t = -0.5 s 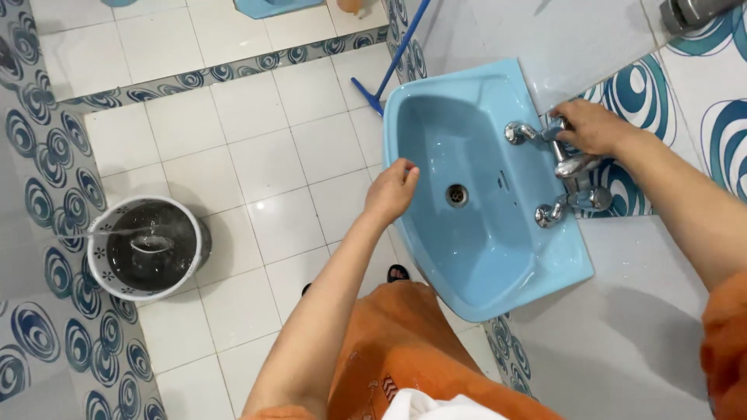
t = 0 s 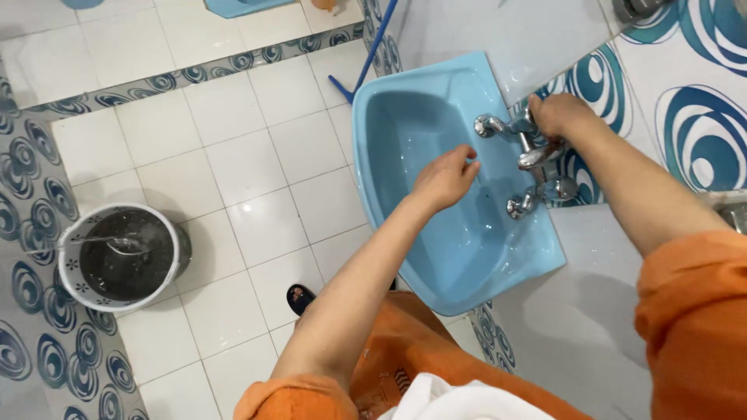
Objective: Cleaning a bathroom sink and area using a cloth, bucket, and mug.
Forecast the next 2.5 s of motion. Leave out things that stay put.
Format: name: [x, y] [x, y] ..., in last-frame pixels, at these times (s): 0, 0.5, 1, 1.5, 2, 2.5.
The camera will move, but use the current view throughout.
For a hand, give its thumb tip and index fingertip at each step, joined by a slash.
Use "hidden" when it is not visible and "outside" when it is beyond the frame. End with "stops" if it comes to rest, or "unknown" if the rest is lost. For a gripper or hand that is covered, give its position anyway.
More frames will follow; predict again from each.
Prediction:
chrome tap knob: [533, 114] [520, 101] [529, 104] [535, 100] [532, 112] [532, 112]
left hand: [478, 164]/[471, 156] [530, 164]/[515, 152] [528, 163]/[518, 148] [530, 165]/[517, 150] [526, 164]/[514, 149] [537, 165]/[526, 144]
right hand: [531, 100]/[549, 120] [513, 88]/[540, 124] [519, 114]/[527, 97] [542, 75]/[562, 100] [553, 151]/[566, 163] [542, 177]/[571, 174]

